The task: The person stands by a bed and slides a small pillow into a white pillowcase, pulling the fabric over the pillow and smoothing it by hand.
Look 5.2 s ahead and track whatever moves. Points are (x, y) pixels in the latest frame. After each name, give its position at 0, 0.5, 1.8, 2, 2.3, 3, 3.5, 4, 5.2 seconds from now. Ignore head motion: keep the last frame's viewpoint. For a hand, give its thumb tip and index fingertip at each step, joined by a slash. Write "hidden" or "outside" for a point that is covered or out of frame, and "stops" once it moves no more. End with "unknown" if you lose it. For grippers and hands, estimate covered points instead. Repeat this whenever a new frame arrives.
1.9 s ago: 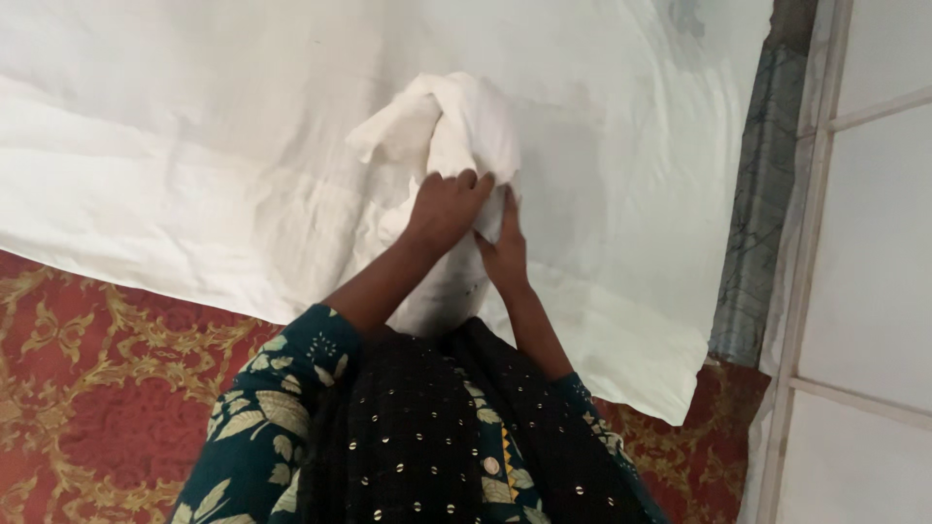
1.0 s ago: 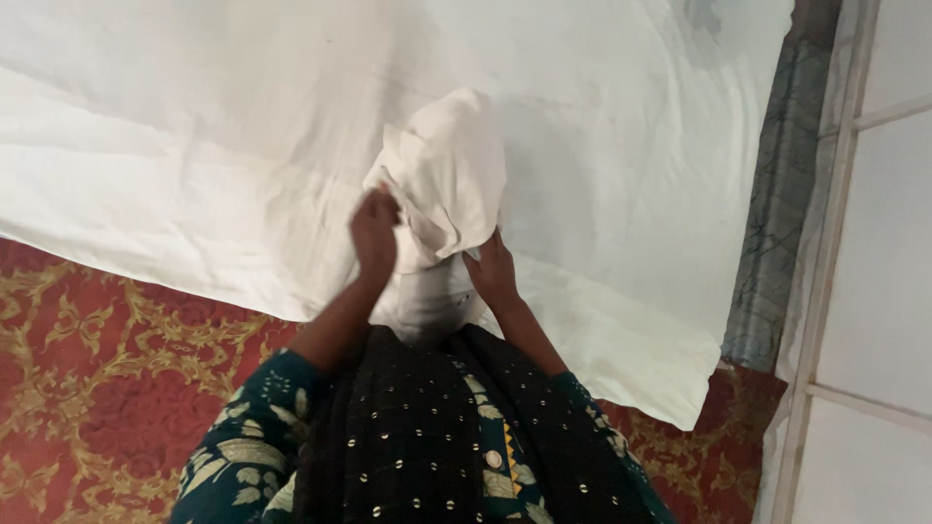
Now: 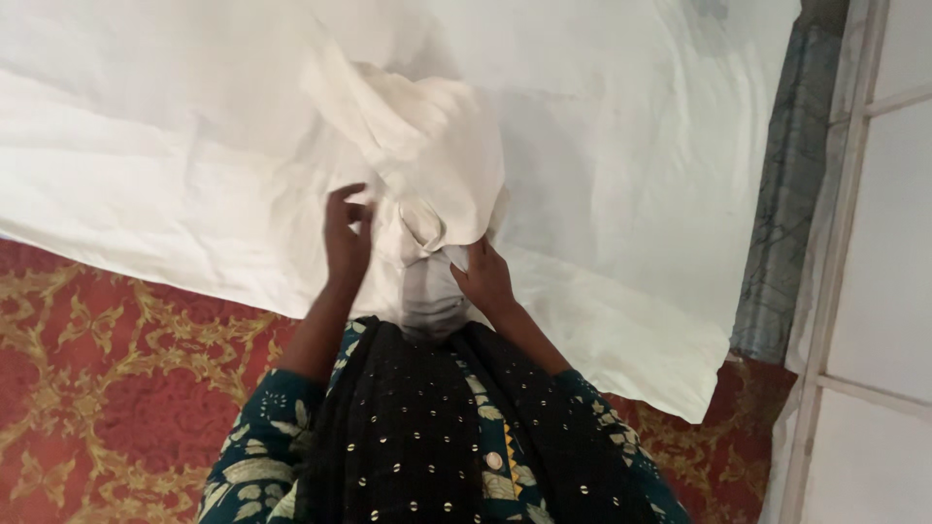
white pillowcase: (430, 153) (427, 153) (444, 158) (448, 159) (467, 162) (531, 141) (442, 141) (378, 138) (359, 142)
small grayish pillow: (433, 288) (433, 298) (442, 307) (452, 307) (467, 306) (487, 270) (428, 262) (411, 237) (401, 245)
left hand: (375, 204)/(368, 185) (465, 217)/(455, 197) (494, 231)/(480, 222) (504, 249)/(490, 238) (497, 275)/(481, 267) (478, 232)/(484, 225) (390, 233)/(382, 220) (350, 264)/(343, 256) (427, 161)/(429, 156)
right hand: (452, 266)/(469, 227) (441, 252)/(449, 229) (435, 233)/(447, 206) (437, 231)/(448, 200) (442, 193)/(460, 159) (511, 157)/(549, 122) (432, 212)/(452, 172) (473, 256)/(478, 241) (416, 220)/(431, 188)

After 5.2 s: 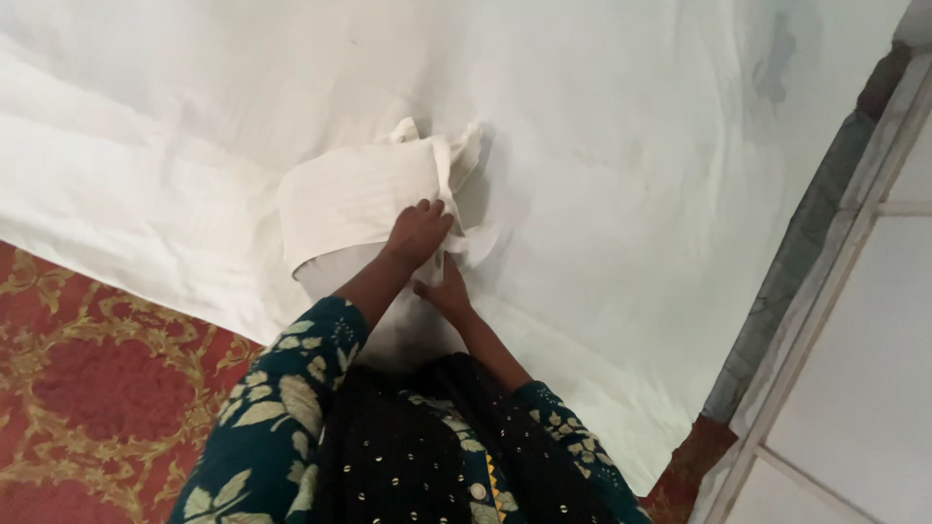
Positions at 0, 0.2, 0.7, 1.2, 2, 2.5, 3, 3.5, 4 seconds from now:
white pillowcase: (367, 192) (363, 207) (388, 238) (470, 248) (432, 234) (489, 247) (503, 255) (528, 222) (540, 212)
small grayish pillow: (393, 309) (373, 307) (369, 327) (448, 375) (431, 378) (446, 359) (467, 357) (485, 332) (499, 308)
left hand: (438, 229)/(442, 223) (434, 251)/(438, 243) (470, 340)/(472, 333) (467, 409)/(468, 405) (516, 318)/(523, 306) (446, 358)/(470, 338) (456, 354)/(470, 349) (455, 336)/(463, 334) (417, 307)/(415, 305)
right hand: (414, 286)/(436, 247) (403, 309)/(430, 263) (409, 344)/(430, 304) (456, 331)/(480, 302) (435, 335)/(448, 315) (466, 342)/(472, 324) (499, 341)/(510, 326) (538, 313)/(561, 302) (535, 362)/(557, 358)

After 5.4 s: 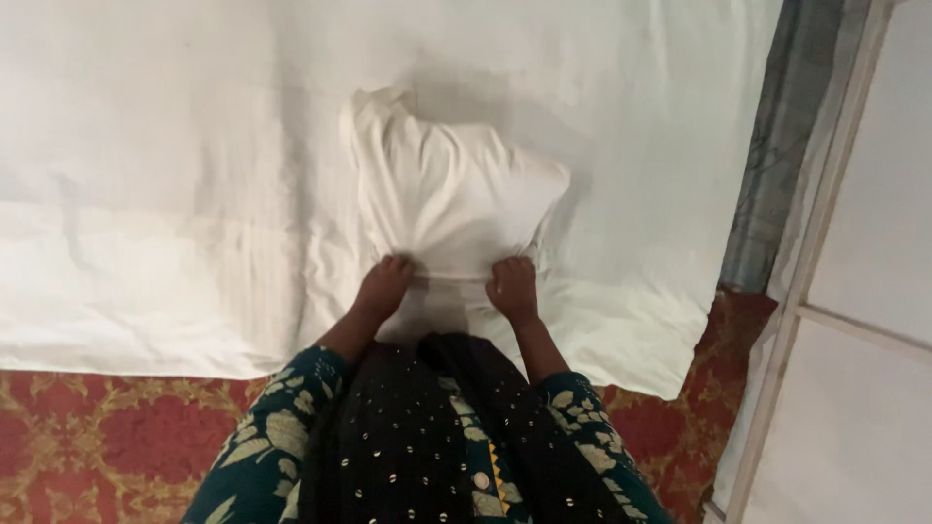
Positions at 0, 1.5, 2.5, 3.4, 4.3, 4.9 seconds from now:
white pillowcase: (449, 186) (459, 154) (408, 222) (424, 257) (397, 261) (395, 262)
small grayish pillow: (449, 298) (457, 262) (440, 311) (443, 339) (394, 354) (412, 350)
left hand: (402, 281)/(408, 266) (373, 228)/(382, 218) (352, 273)/(355, 258) (355, 310)/(361, 298) (343, 339)/(344, 331) (365, 337)/(370, 325)
right hand: (495, 278)/(496, 271) (560, 235)/(539, 224) (537, 335)/(540, 330) (549, 312)/(545, 310) (456, 347)/(458, 340) (459, 327)/(463, 327)

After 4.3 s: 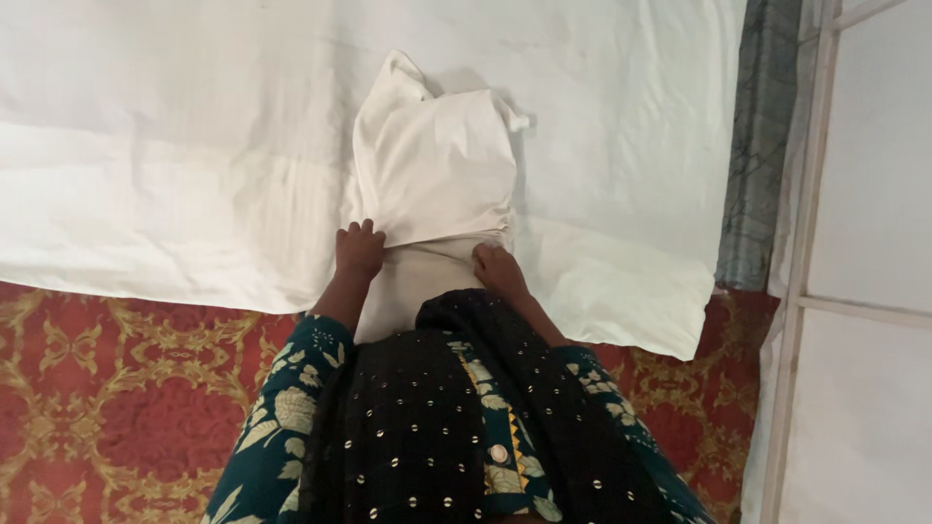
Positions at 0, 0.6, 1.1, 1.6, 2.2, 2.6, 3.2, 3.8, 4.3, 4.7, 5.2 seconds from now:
white pillowcase: (435, 163) (434, 161) (434, 168) (434, 163) (418, 143) (412, 153) (408, 142) (435, 123) (399, 142) (388, 137) (410, 167)
small grayish pillow: (422, 274) (440, 268) (464, 275) (463, 274) (439, 259) (432, 276) (416, 272) (370, 257) (422, 284) (417, 286) (413, 285)
left hand: (378, 247)/(379, 243) (400, 243)/(404, 234) (436, 259)/(437, 260) (456, 242)/(468, 227) (427, 196)/(430, 190) (438, 211)/(436, 192) (446, 194)/(443, 177) (465, 271)/(453, 261) (486, 134)/(474, 108) (441, 79)/(440, 73) (423, 51)/(425, 53)
right hand: (483, 259)/(485, 251) (486, 237)/(491, 235) (497, 245)/(512, 244) (486, 239)/(490, 241) (439, 226)/(468, 213) (438, 241)/(463, 219) (427, 235)/(455, 205) (443, 250)/(445, 230) (424, 240)/(434, 219) (427, 245)/(436, 226) (419, 244)/(428, 221)

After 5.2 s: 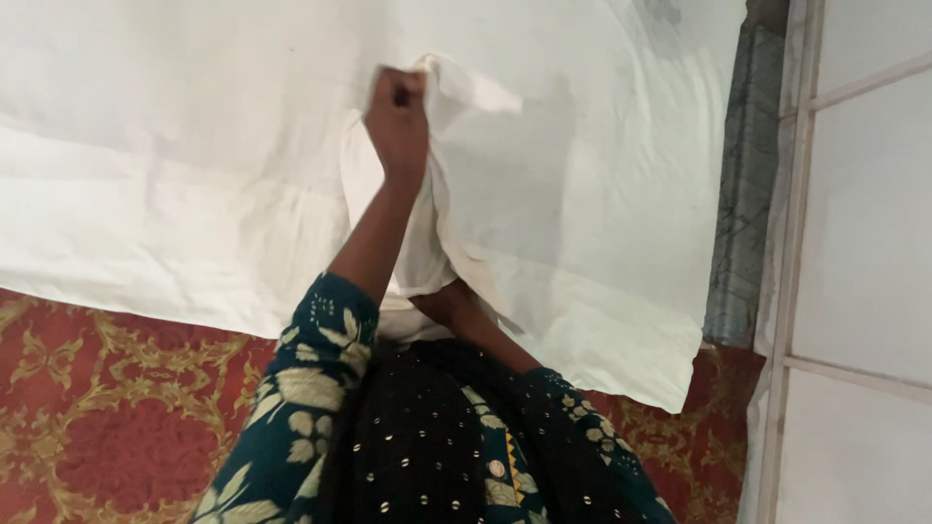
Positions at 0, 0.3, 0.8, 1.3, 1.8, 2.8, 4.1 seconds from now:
white pillowcase: (417, 204) (396, 174) (418, 189) (439, 196) (469, 191) (495, 188) (452, 178)
small grayish pillow: (408, 317) (409, 310) (394, 293) (400, 293) (456, 309) (455, 287) (423, 297)
left hand: (439, 102)/(441, 104) (469, 203)/(468, 193) (465, 259)/(465, 253) (475, 291)/(470, 285) (455, 292)/(452, 255) (383, 246)/(389, 225) (382, 238)/(370, 236)
right hand: (417, 277)/(428, 256) (422, 276)/(428, 253) (432, 274)/(438, 260) (450, 267)/(454, 250) (469, 258)/(473, 240) (532, 241)/(520, 230) (506, 278)/(522, 284)

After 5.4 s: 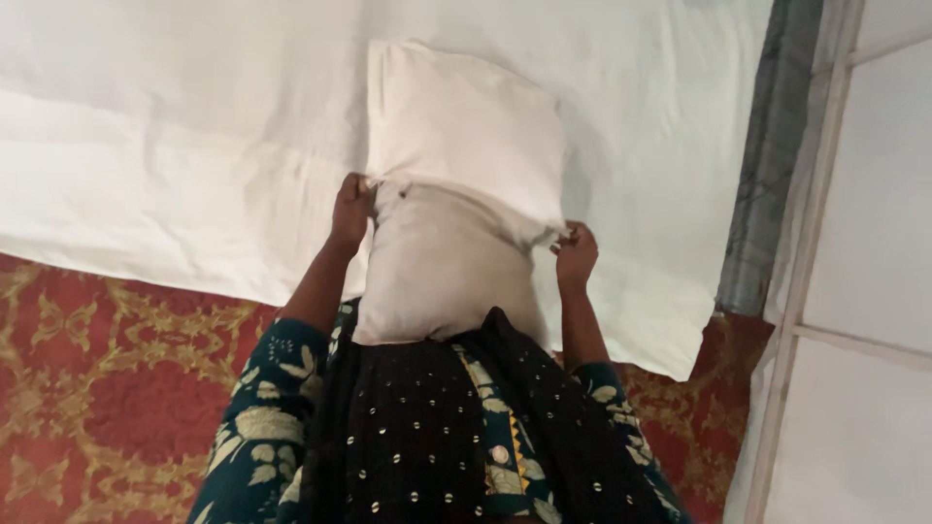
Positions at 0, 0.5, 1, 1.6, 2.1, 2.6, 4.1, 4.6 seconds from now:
white pillowcase: (466, 128) (445, 137) (454, 134) (447, 132) (462, 118) (454, 139) (406, 148) (413, 135)
small grayish pillow: (449, 259) (445, 267) (456, 273) (458, 271) (471, 289) (467, 281) (508, 240) (517, 233)
left hand: (366, 186)/(372, 192) (387, 206)/(380, 213) (425, 196)/(415, 198) (419, 204)/(414, 193) (483, 213)/(486, 201) (474, 227)/(479, 213) (420, 273)/(422, 270) (433, 235)/(433, 236)
right hand: (567, 241)/(568, 226) (508, 255)/(518, 255) (417, 245)/(460, 208) (449, 249)/(475, 217) (455, 244)/(491, 216) (474, 234)/(486, 221) (437, 284)/(433, 266) (472, 248)/(474, 235)

